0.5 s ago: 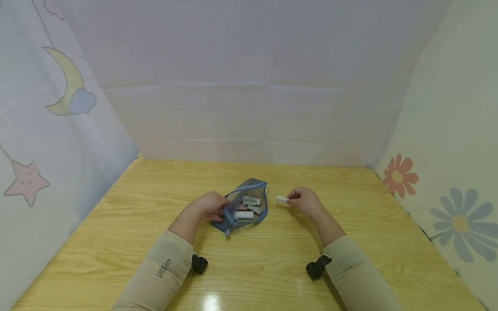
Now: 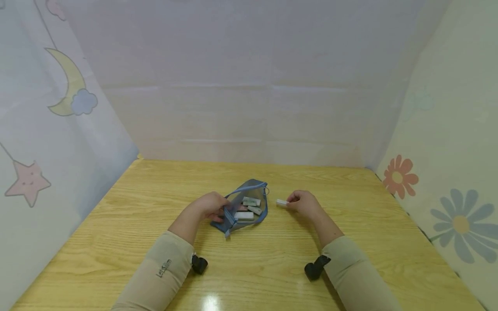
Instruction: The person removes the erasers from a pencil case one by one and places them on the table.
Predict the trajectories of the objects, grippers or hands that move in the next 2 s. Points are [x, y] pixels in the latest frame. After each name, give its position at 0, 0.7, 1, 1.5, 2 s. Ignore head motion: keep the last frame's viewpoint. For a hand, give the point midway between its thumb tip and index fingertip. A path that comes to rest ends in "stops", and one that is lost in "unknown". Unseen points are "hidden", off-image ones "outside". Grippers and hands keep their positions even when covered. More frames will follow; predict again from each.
right hand: [293, 204] [290, 208] [290, 208] [281, 201] [265, 205]

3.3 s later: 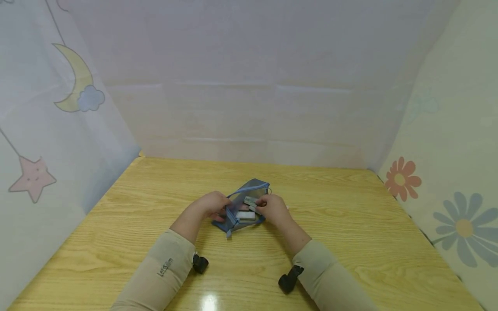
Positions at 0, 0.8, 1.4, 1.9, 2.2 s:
small gray-green printed eraser: [251, 203] [251, 204] [254, 203] [260, 199] [267, 197]
right hand: [261, 208] [259, 207] [263, 206] [269, 203] [276, 201]

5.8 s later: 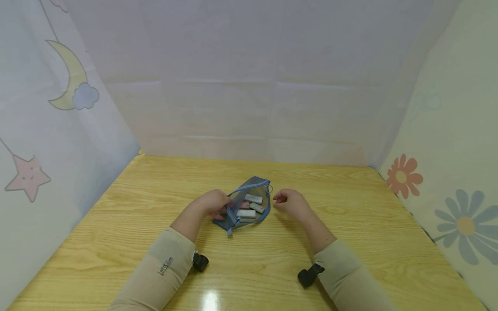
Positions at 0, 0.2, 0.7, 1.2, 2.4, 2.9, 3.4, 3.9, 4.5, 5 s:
long white eraser: [246, 213] [246, 213] [246, 213] [246, 213] [247, 214] [247, 215] [250, 213] [257, 207] [275, 197] [287, 196]
right hand: [279, 203] [274, 206] [264, 211] [259, 213] [257, 218] [259, 218] [262, 215] [270, 209] [288, 200] [301, 198]

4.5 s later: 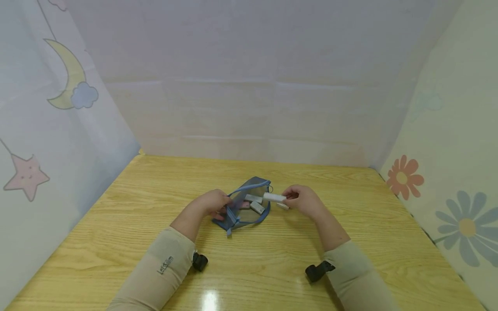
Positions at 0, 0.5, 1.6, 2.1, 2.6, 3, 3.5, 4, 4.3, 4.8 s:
long white eraser: [275, 198] [287, 197] stops
right hand: [288, 200] [301, 199] [301, 199] [302, 198] [302, 202] [302, 203] [300, 197] [280, 201] [273, 205] [269, 208]

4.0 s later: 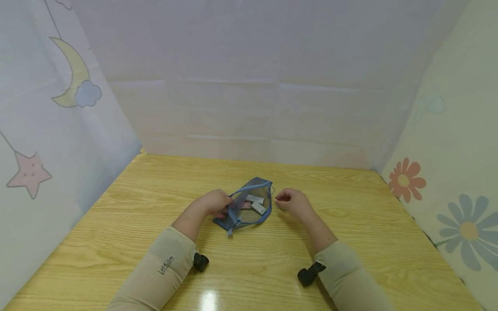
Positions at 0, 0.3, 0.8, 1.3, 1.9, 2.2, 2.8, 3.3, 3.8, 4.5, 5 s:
gray sleeved eraser: [258, 207] [258, 207] [258, 207] [258, 207] [258, 208] [259, 209] [266, 206] [280, 204] [294, 204] [303, 206] [306, 207]
right hand: [282, 202] [274, 206] [270, 209] [267, 211] [267, 213] [269, 212] [276, 210] [290, 208] [304, 208] [313, 209] [317, 210]

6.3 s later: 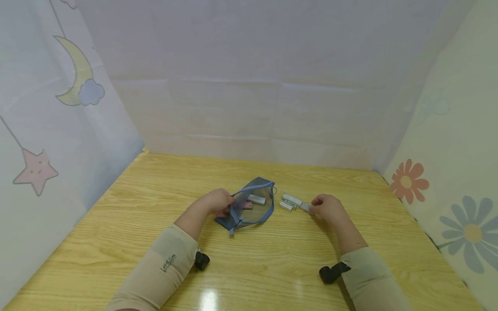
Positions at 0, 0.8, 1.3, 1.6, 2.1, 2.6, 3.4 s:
right hand: [316, 208] [303, 202] [287, 201] [278, 201] [270, 202] stops

